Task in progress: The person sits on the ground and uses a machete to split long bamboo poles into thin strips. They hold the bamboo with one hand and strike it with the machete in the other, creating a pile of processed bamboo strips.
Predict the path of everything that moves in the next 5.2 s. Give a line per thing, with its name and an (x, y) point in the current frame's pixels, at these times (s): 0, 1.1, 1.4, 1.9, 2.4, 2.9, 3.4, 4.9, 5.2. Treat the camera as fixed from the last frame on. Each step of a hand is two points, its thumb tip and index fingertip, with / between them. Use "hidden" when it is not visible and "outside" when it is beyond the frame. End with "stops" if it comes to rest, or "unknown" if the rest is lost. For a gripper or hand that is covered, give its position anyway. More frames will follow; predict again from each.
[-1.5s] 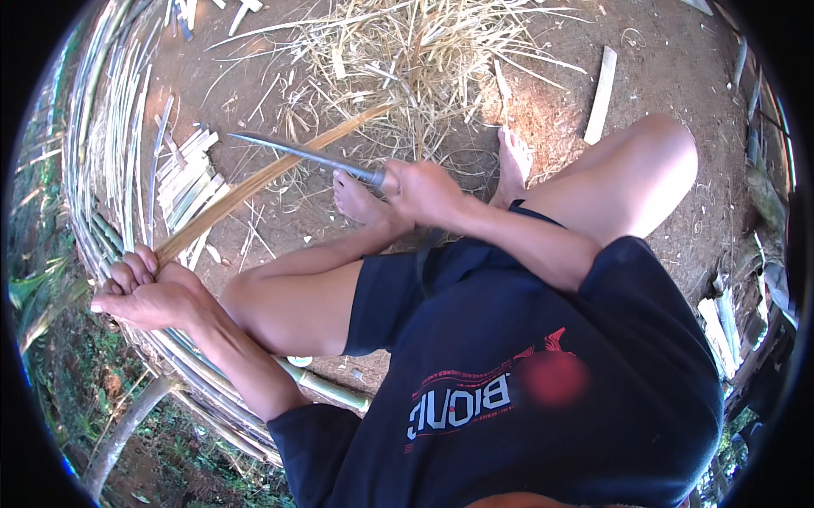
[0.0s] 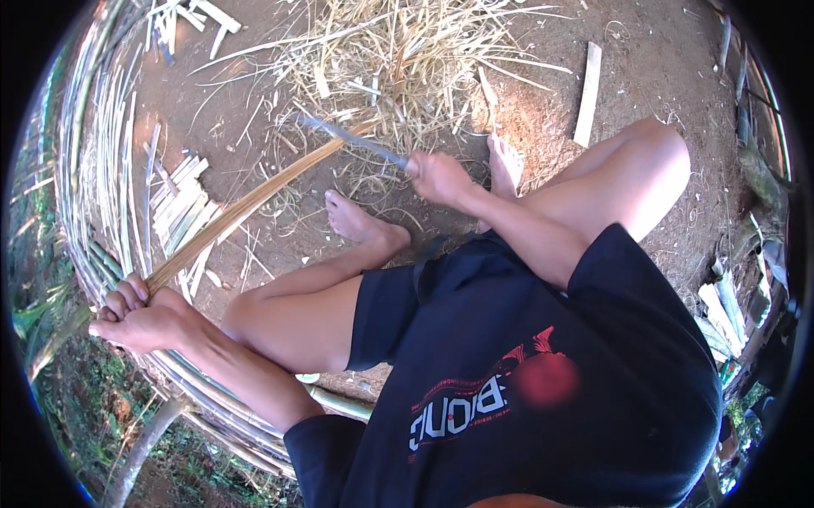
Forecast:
machete: (366, 145) (349, 151) (386, 133) (344, 160) (335, 187) (352, 148) (393, 124) (408, 145) (408, 145)
thin yellow bamboo strip: (248, 203) (232, 221) (227, 218) (232, 230) (238, 235) (236, 232) (233, 226) (354, 124) (342, 137)
left hand: (89, 325)/(119, 321) (119, 334)/(122, 321) (117, 329)/(120, 315) (123, 369)/(130, 331) (131, 377)/(141, 346) (129, 375)/(137, 343) (125, 376)/(135, 341) (364, 223)/(356, 163) (377, 273)/(386, 246)
right hand: (423, 172)/(420, 168) (402, 174)/(407, 174) (421, 162)/(423, 162) (403, 185)/(401, 178) (394, 189)/(398, 186) (403, 176)/(402, 172) (417, 164)/(419, 161) (365, 156)/(360, 171) (354, 155)/(344, 175)

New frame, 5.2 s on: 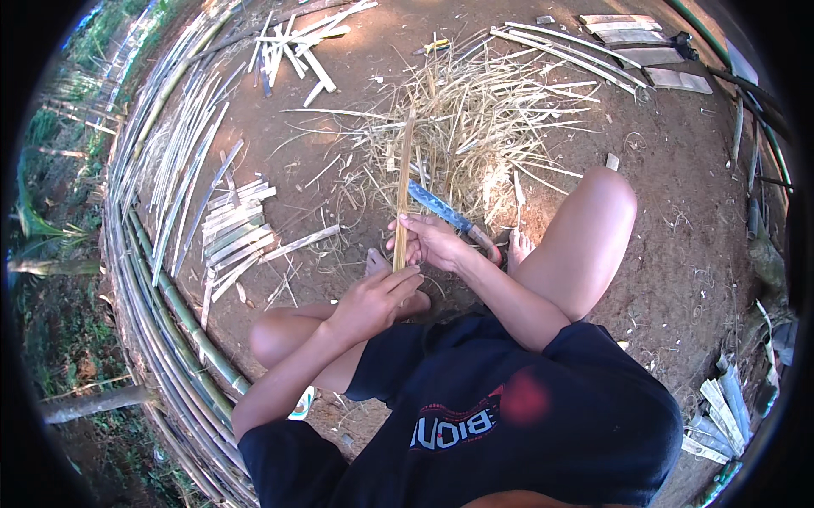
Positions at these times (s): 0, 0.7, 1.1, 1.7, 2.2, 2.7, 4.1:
machete: (446, 212) (447, 214) (417, 224) (440, 191) (390, 218) (352, 254) (432, 198)
thin yellow bamboo strip: (403, 193) (312, 168) (277, 180) (281, 185) (310, 242) (315, 231) (310, 201)
left hand: (403, 299)/(416, 278) (197, 183)/(233, 178) (166, 193)/(191, 185) (222, 176)/(222, 167) (254, 283)/(239, 278) (239, 285)/(225, 284) (173, 234)/(200, 240)
right hand: (406, 212)/(395, 226) (467, 244)/(478, 226) (445, 264)/(444, 261) (460, 258)/(465, 240) (420, 268)/(430, 262) (424, 267)/(425, 261) (449, 231)/(452, 230)

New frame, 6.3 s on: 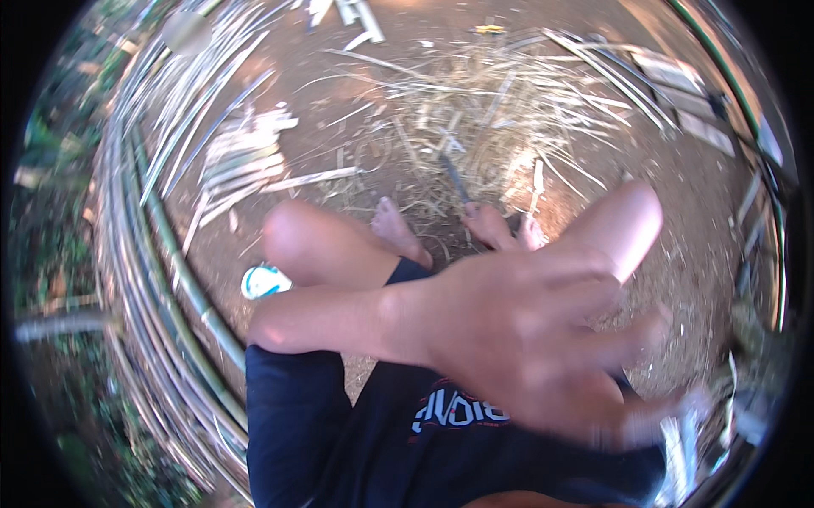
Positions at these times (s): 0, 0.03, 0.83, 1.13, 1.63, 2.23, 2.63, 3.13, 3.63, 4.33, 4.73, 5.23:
machete: (457, 182) (456, 183) (436, 115) (467, 123) (457, 119) (460, 123) (479, 91) (482, 81) (484, 84) (476, 83) (475, 104) (472, 140)
wide bamboo slat with dark skin: (369, 20) (369, 20) (369, 20) (369, 20) (369, 20) (369, 20) (369, 20) (369, 20) (367, 16) (328, 16) (338, 5) (334, 3)
left hand: (593, 312)/(622, 289) (569, 296)/(595, 270) (311, 251)/(278, 229) (322, 238)/(291, 215) (362, 211)/(337, 178) (337, 183)/(369, 174) (368, 132)/(379, 144) (367, 57)/(361, 64) (379, 45)/(380, 50) (296, 57)/(293, 60) (298, 29)/(290, 25) outside
right hand: (464, 217)/(468, 218) (461, 212)/(465, 215) (455, 135)/(464, 136) (474, 114)/(483, 107) (455, 112)/(460, 103) (454, 111)/(453, 100) (475, 71)/(476, 74) (510, 64)/(512, 68) (514, 73)/(518, 75) (504, 81)/(505, 76) (507, 127)/(501, 111) (482, 153)/(473, 140)

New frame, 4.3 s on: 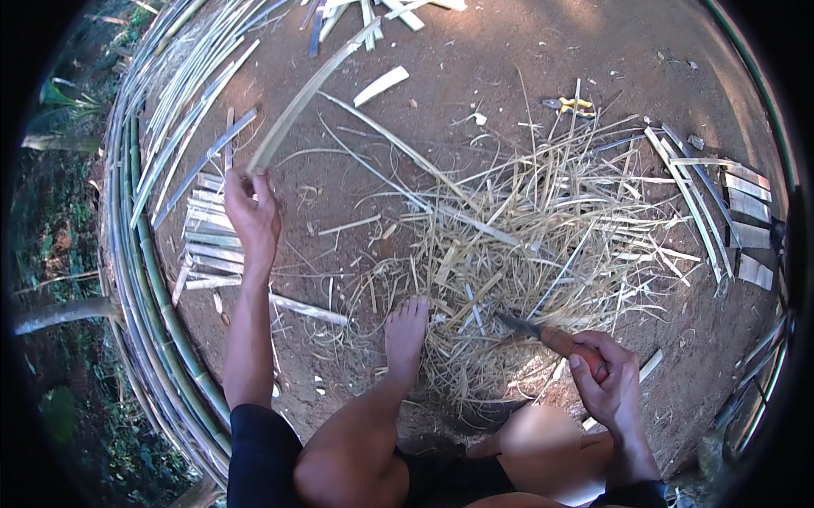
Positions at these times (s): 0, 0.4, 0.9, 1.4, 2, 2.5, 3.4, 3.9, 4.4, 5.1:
machete: (537, 331) (516, 378) (490, 413) (504, 405) (573, 481) (564, 418) (679, 478) outside outside outside
wide bamboo slat with dark skin: (303, 97) (259, 225) outside outside outside outside outside outside outside outside
left hand: (256, 170)/(253, 170) (196, 277)/(180, 257) unknown
right hand: (575, 359)/(582, 339) (533, 438)/(541, 406) (493, 433)/(493, 406) (508, 415)/(522, 380) outside/(645, 479) (618, 422)/(623, 390) outside/(649, 463) outside outside outside

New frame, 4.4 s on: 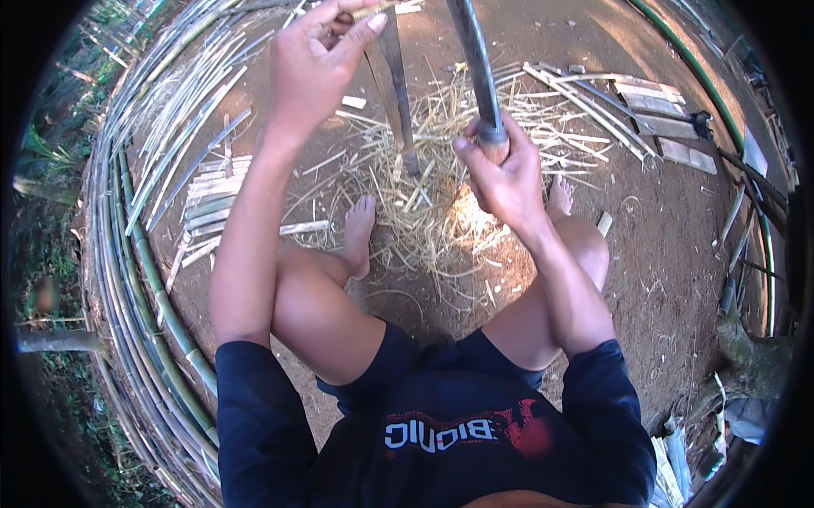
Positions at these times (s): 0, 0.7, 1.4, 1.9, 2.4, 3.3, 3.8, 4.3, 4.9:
machete: (481, 79) (490, 101) (464, 74) (441, 33) (442, 29) (443, 34) (442, 27) (471, 71) (436, 111)
wide bamboo slat with dark skin: (394, 89) (391, 133) (389, 88) (410, 85) (426, 89) (422, 92) (420, 90) (415, 121) (415, 121)
left hand: (380, 21)/(378, 5) (384, 4)/outside (361, 18)/(362, 3) (384, 27)/(382, 12) (412, 37)/(411, 23) (417, 41)/(413, 27) (415, 38)/(410, 28) outside outside
right hand: (459, 143)/(470, 138) (480, 116)/(469, 124) (480, 106)/(452, 121) (474, 111)/(451, 133) (480, 112)/(454, 138) (486, 115)/(465, 144) (495, 110)/(469, 142) (518, 153)/(498, 189) (482, 178)/(474, 213)

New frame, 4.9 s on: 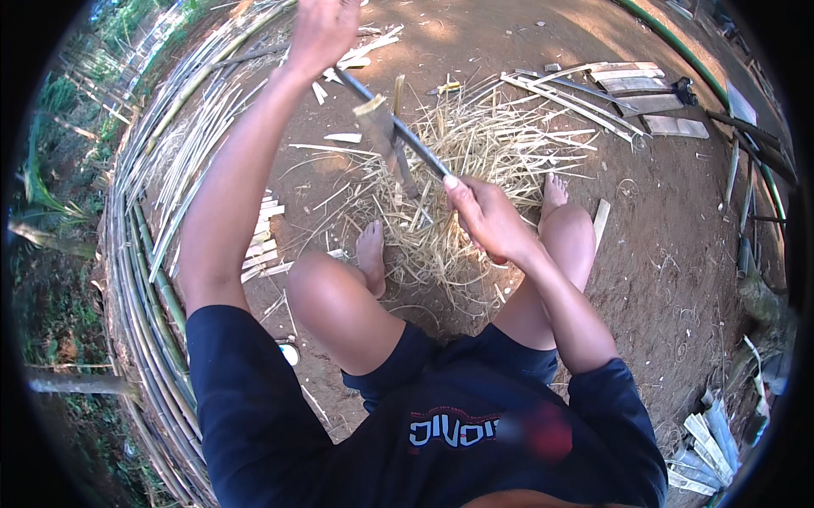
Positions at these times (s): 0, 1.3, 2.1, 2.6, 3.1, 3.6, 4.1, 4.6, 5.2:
machete: (404, 132) (319, 211) (374, 184) (358, 175) (351, 161) (386, 171) (376, 168) (350, 168) (382, 172)
wide bamboo slat with dark skin: (388, 146) (350, 191) (336, 170) (327, 157) (323, 141) (326, 138) (322, 140) stops
left hand: outside (308, 204)/(296, 195) (267, 171)/(259, 160) (250, 141)/(244, 130) (253, 126)/(246, 115) (256, 121)/(251, 111) (251, 121)/(247, 112) (244, 128)/(241, 118) (240, 128)/(238, 120)
right hand: (453, 180)/(458, 213) (382, 255)/(395, 256) (401, 220)/(400, 222) (393, 218)/(392, 217) (381, 206)/(383, 210) (400, 211)/(402, 214) (399, 215)/(400, 219) (388, 213)/(389, 216) (405, 214)/(406, 218)

